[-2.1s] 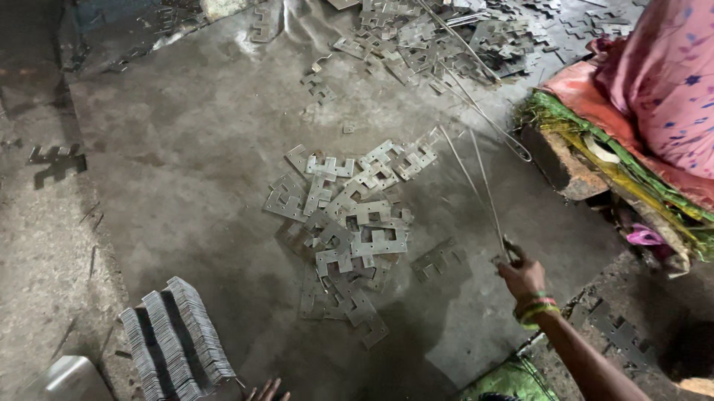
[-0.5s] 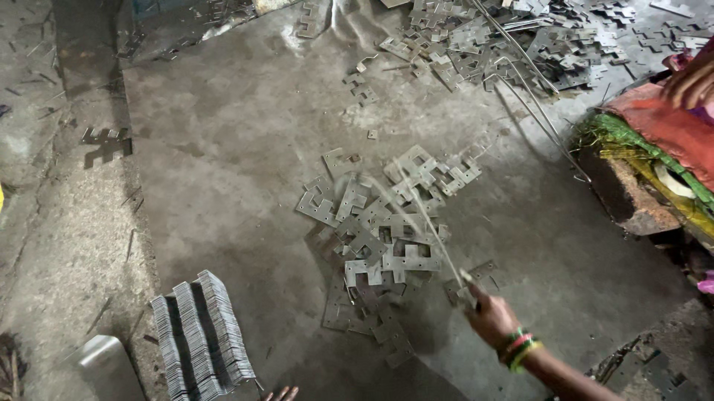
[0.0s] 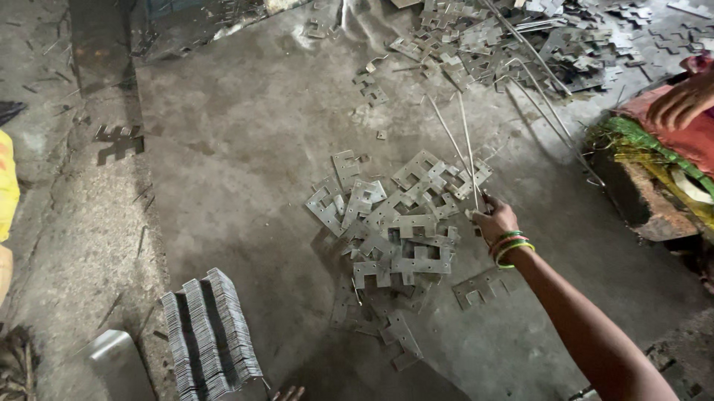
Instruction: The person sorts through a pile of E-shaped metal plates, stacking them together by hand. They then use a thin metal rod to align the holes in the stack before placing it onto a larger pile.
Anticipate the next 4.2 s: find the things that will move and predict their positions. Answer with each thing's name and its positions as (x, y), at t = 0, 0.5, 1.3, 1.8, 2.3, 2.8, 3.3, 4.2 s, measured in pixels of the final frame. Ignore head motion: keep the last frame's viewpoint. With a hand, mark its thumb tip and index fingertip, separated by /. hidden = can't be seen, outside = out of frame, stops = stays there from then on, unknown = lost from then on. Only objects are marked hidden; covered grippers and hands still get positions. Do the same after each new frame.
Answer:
long bent metal rod (wire tongs): (471, 176) (421, 301) (390, 347) (469, 363) (446, 348) (494, 360) (455, 394) (455, 394)
left hand: (310, 396)/(312, 381) outside/(305, 385) outside/(288, 400) outside/(292, 396) outside/(291, 397) outside/(289, 397) outside (323, 325)/(296, 325)
right hand: (472, 217)/(484, 195) (466, 377)/(467, 341) (459, 328)/(457, 301) (500, 332)/(505, 298) (495, 392)/(503, 352) (546, 393)/(554, 352) (451, 314)/(441, 292) (408, 301)/(386, 294)

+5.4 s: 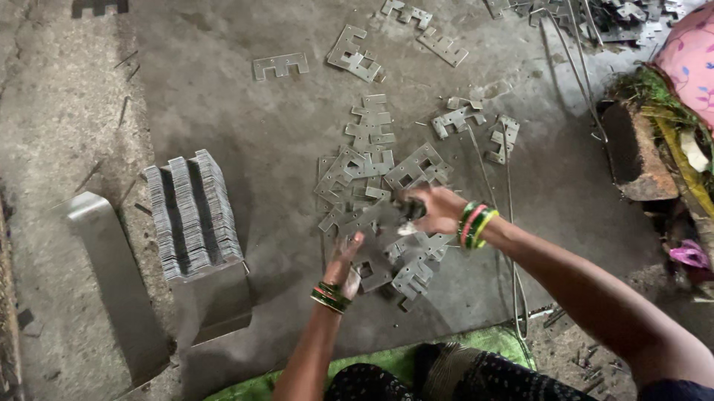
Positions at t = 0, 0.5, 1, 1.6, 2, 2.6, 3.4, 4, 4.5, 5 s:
small stack of E-shaped metal plates: (370, 258) (371, 268) (384, 267) (388, 277) (377, 271) (386, 279) (374, 273) (378, 277) (385, 278) (387, 279)
left hand: (365, 238)/(345, 229) (347, 242)/(354, 244) (359, 252)/(354, 241) (358, 245)/(394, 250) (358, 249)/(359, 241) (359, 249)/(369, 245) (355, 254)/(368, 252) (354, 253)/(370, 255) (368, 254)/(388, 257) (356, 250)/(386, 252)
right hand: (421, 225)/(409, 199) (420, 209)/(405, 194) (457, 208)/(440, 189) (446, 219)/(431, 190) (446, 236)/(422, 216) (443, 249)/(424, 239) (429, 272)/(417, 263) (438, 233)/(441, 216) (456, 213)/(473, 210) (423, 242)/(429, 219)

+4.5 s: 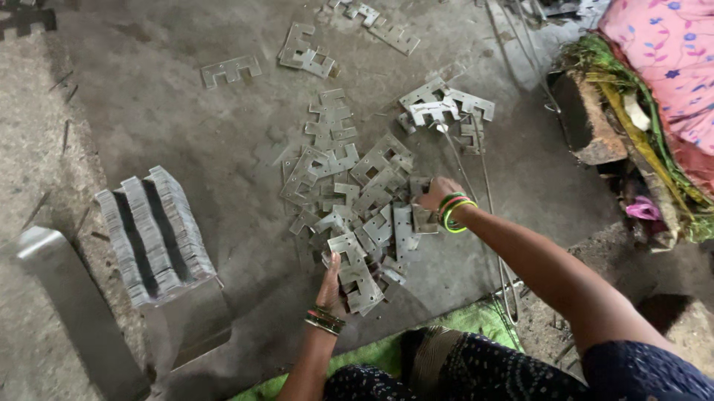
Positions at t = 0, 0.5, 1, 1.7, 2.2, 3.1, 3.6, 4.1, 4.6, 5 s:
small stack of E-shaped metal plates: (356, 274) (358, 274) (352, 270) (345, 277) (352, 281) (347, 286) (340, 285) (330, 281) (316, 285) (309, 295)
left hand: (335, 252)/(357, 252) (323, 250)/(354, 248) (325, 255)/(327, 252) (302, 265)/(333, 258) (315, 263)/(333, 254) (326, 263)/(346, 262) (311, 273)/(321, 265) (306, 271)/(320, 265) (282, 282)/(306, 270) (262, 290)/(272, 280)
right hand: (419, 199)/(435, 194) (388, 233)/(391, 209) (410, 230)/(417, 213) (408, 211)/(389, 206) (406, 238)/(390, 235) (398, 228)/(376, 211) (382, 232)/(374, 212) (381, 234)/(370, 221) (357, 236)/(354, 200) (355, 231)/(346, 208)

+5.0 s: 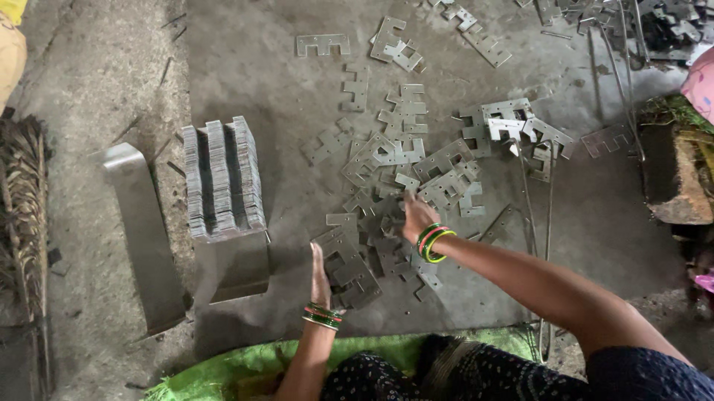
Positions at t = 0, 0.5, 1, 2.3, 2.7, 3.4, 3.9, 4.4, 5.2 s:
small stack of E-shaped metal plates: (348, 268) (358, 270) (363, 265) (363, 266) (359, 268) (351, 269) (346, 267) (347, 267) (354, 267)
left hand: (310, 250)/(317, 244) (327, 247)/(331, 240) (338, 252)/(354, 252) (343, 256)/(356, 249) (339, 257)/(355, 256) (316, 251)/(335, 243) (318, 249)/(334, 243) (322, 252)/(336, 247) (316, 256)/(335, 250)
right hand: (411, 221)/(407, 197) (429, 244)/(412, 233) (434, 236)/(423, 214) (448, 212)/(440, 190) (406, 203)/(419, 183) (392, 228)/(401, 201) (415, 221)/(414, 185) (405, 219)/(405, 203) (396, 212)/(396, 189)

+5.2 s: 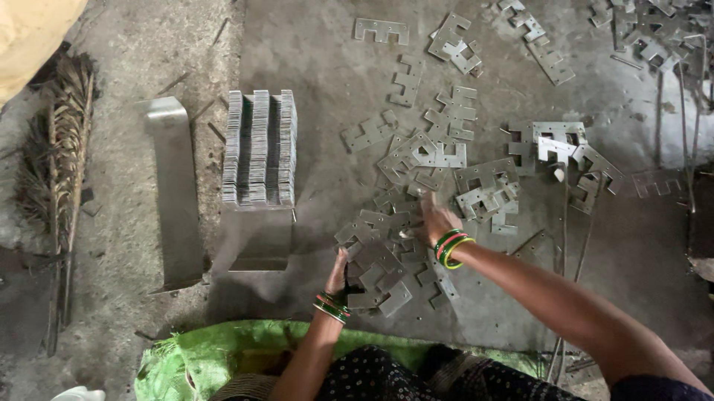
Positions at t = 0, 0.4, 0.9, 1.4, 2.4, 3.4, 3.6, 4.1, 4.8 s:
small stack of E-shaped metal plates: (375, 267) (365, 268) (358, 259) (362, 265) (392, 276) (431, 269) (443, 275) (440, 283) (435, 280)
left hand: (340, 251)/(357, 248) (331, 251)/(347, 244) (333, 248)/(351, 241) (332, 251)/(353, 245) (377, 265)/(386, 253) (426, 281)/(423, 240) (427, 290)/(425, 268) (429, 305)/(422, 269) (399, 255)/(391, 242)
right hand: (427, 219)/(430, 196) (420, 206)/(407, 188) (413, 198)/(416, 178) (436, 271)/(446, 248) (420, 286)/(421, 254) (432, 290)/(464, 247) (437, 296)/(475, 253) (440, 306)/(449, 260) (456, 296)/(467, 252)

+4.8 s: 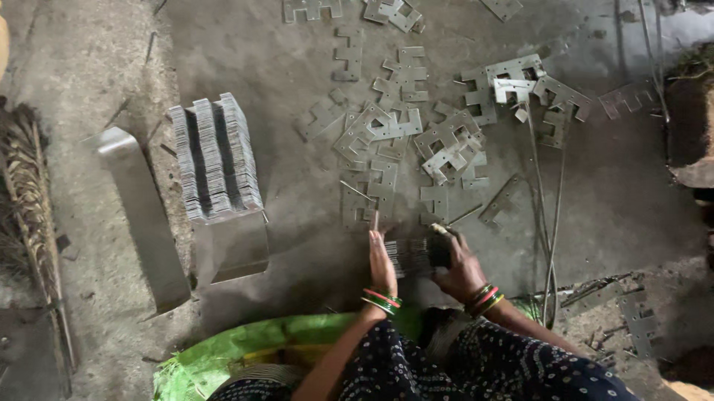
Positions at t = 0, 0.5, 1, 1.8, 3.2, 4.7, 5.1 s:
long bent metal rod (wire tongs): (553, 227) (553, 227) (553, 227) (553, 227) (626, 191) (508, 19) (470, 76)
small stack of E-shaped metal plates: (415, 256) (422, 250) (423, 249) (238, 246) (239, 223) stops
left hand: (376, 237)/(370, 225) (412, 252)/(402, 222) (406, 262)/(407, 232) (233, 265)/(225, 231) (265, 241)/(240, 189) (265, 246)/(239, 195) (257, 249)/(237, 194)
right hand: (433, 270)/(438, 225) (431, 266)/(449, 222) (442, 276)/(455, 231) (456, 265)/(464, 237) (607, 192)/(629, 172) (495, 50)/(509, 35) (476, 143)/(488, 118)

